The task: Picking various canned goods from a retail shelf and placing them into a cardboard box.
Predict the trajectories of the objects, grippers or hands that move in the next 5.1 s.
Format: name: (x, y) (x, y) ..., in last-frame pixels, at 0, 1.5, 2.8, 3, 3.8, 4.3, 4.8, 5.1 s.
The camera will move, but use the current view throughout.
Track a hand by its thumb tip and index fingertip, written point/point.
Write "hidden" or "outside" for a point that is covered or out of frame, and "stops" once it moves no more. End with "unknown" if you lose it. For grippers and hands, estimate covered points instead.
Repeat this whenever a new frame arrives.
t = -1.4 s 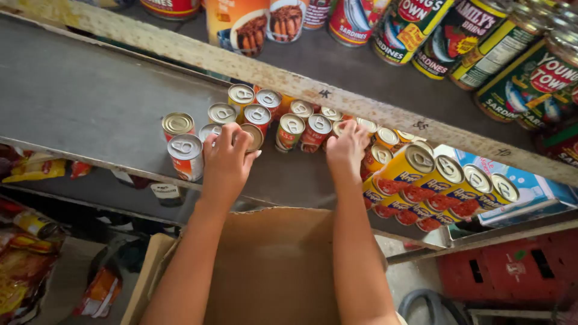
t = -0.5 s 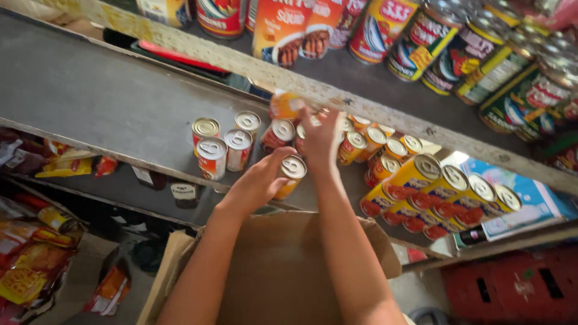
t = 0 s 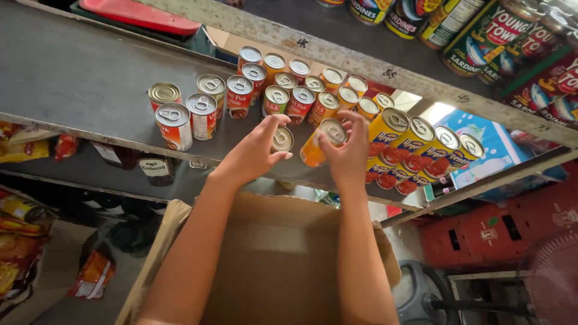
yellow Argentina can: (280, 143) (280, 146) (288, 143) (284, 142) (279, 144) (280, 146) (282, 147) (290, 152)
yellow Argentina can: (322, 144) (311, 156) (314, 154) (313, 153) (309, 144) (308, 147) (313, 139) (336, 126)
left hand: (290, 155)/(286, 121) (286, 162)/(276, 107) (286, 163)/(288, 105) (284, 156)/(281, 102) (284, 161)/(282, 132) (283, 164)/(283, 120) (291, 155)/(287, 127) (300, 161)/(295, 132)
right hand: (323, 134)/(342, 115) (302, 174)/(315, 143) (305, 177)/(321, 132) (298, 169)/(321, 126) (298, 161)/(312, 136) (300, 165)/(310, 139) (298, 162)/(312, 142) (312, 142)/(334, 127)

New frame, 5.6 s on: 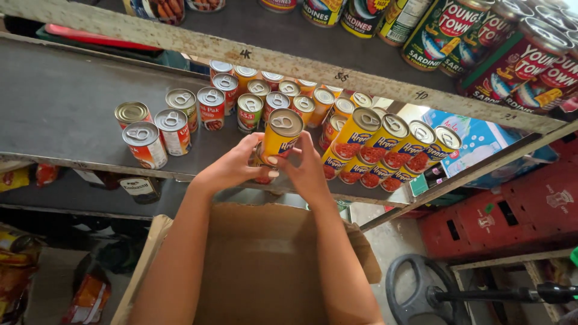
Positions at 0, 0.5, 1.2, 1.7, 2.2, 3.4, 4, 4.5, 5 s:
left hand: (273, 174)/(272, 139) (275, 166)/(274, 141) (272, 163)/(271, 146) (268, 163)/(271, 146) (267, 165)/(269, 146) (262, 164)/(265, 146) (261, 164)/(262, 150) (266, 165)/(269, 144) (270, 166)/(272, 146)
right hand: (271, 159)/(288, 136) (276, 157)/(291, 137) (273, 161)/(289, 131) (276, 160)/(290, 134) (274, 165)/(280, 145) (274, 168)/(278, 149) (274, 168)/(276, 149) (262, 183)/(273, 152) (264, 182)/(282, 157)

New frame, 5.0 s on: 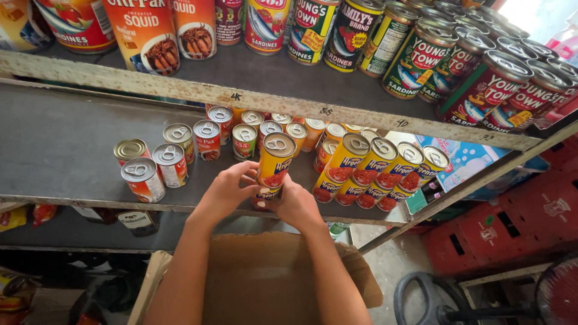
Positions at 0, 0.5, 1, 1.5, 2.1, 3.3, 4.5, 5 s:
yellow Argentina can: (266, 195) (274, 190) (273, 190) (283, 184) (292, 179) (294, 182) stops
yellow Argentina can: (275, 160) (282, 155) (284, 154) (295, 149) (303, 150) (304, 149) (305, 146) (305, 151)
left hand: (262, 189)/(263, 169) (271, 185)/(270, 163) (272, 187)/(269, 172) (281, 198)/(273, 161) (285, 187)/(279, 179) (290, 178)/(289, 156) (298, 178)/(285, 152) (294, 176)/(289, 160)
right hand: (257, 205)/(273, 179) (266, 197)/(281, 177) (271, 196)/(284, 198) (285, 193)/(293, 198) (278, 210)/(278, 207) (295, 193)/(315, 164) (300, 189)/(310, 167) (296, 189)/(310, 167)

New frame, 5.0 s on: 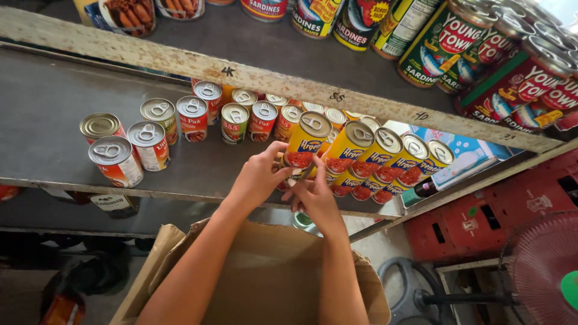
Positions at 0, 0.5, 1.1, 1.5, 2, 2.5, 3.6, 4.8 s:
yellow Argentina can: (307, 140) (309, 142) (310, 142) (316, 142) (318, 142) (314, 142) (322, 142) (317, 140)
red-orange Uni Pak squid can: (116, 162) (116, 162) (116, 162) (116, 162) (116, 162) (116, 162) (116, 162) (79, 169)
left hand: (293, 169)/(289, 149) (296, 171)/(291, 149) (290, 177)/(287, 161) (296, 179)/(288, 162) (305, 178)/(303, 152) (309, 177)/(295, 156) (308, 171)/(303, 152) (107, 126)/(108, 110)
right hand: (294, 182)/(311, 157) (298, 181)/(310, 161) (280, 211)/(285, 211) (287, 209)/(293, 212) (336, 157)/(340, 137) (326, 143)/(333, 140) (314, 180)/(313, 181) (225, 155)/(224, 124)

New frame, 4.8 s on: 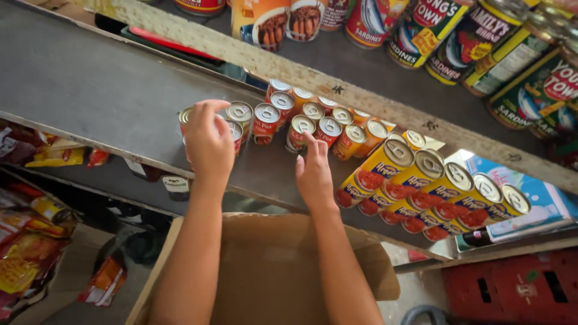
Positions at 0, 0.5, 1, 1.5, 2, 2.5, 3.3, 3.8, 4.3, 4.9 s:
red-orange Uni Pak squid can: (193, 149) (202, 148) (240, 153) (289, 163) (292, 165) (311, 139) (339, 160) (337, 159) (340, 155) (358, 152)
red-orange Uni Pak squid can: (234, 137) (229, 140) (273, 155) (322, 174) (319, 176) (319, 177) (317, 188) (317, 187) (319, 187) (336, 183)
left hand: (221, 117)/(226, 105) (210, 139)/(182, 130) (241, 165)/(234, 132) (291, 174)/(295, 139) (299, 179)/(294, 123) (318, 150)/(299, 114) (334, 182)/(334, 152) (333, 187)/(332, 160) (331, 181)/(333, 159) (346, 177)/(348, 155)
right hand: (301, 159)/(308, 131) (244, 162)/(240, 135) (259, 165)/(274, 139) (309, 184)/(339, 151) (308, 193)/(323, 167) (309, 194)/(323, 169) (312, 194)/(321, 168) (310, 194)/(321, 169) (325, 196)/(340, 192) (325, 206)/(335, 191)

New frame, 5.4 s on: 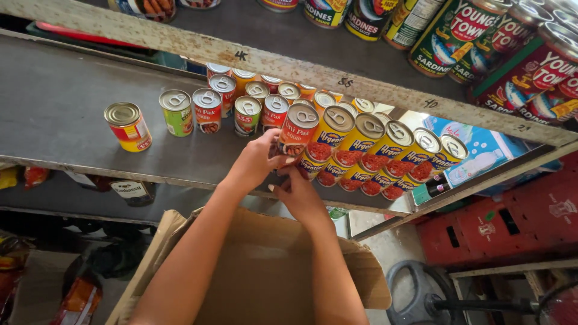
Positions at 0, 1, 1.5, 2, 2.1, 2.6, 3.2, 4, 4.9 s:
green 555 can: (177, 112) (177, 112) (166, 108) (178, 120) (191, 133) (209, 140) (214, 146) (225, 169) (226, 173)
green 555 can: (247, 116) (247, 116) (230, 128) (229, 148) (226, 156) (230, 157) (246, 144) (232, 132) (232, 136)
left hand: (289, 159)/(287, 135) (118, 129)/(78, 105) (172, 130)/(157, 107) (176, 128)/(159, 118) (174, 130)/(157, 109) (204, 140)/(190, 117) (206, 150)/(204, 124) (223, 167)/(222, 142) (225, 177)/(220, 142)
right hand: (272, 188)/(281, 175) (194, 159)/(201, 113) (216, 151)/(226, 130) (215, 158)/(232, 138) (209, 162)/(232, 136) (220, 179)/(237, 156) (220, 166)/(245, 143) (217, 158)/(235, 132) (227, 171)/(241, 170)

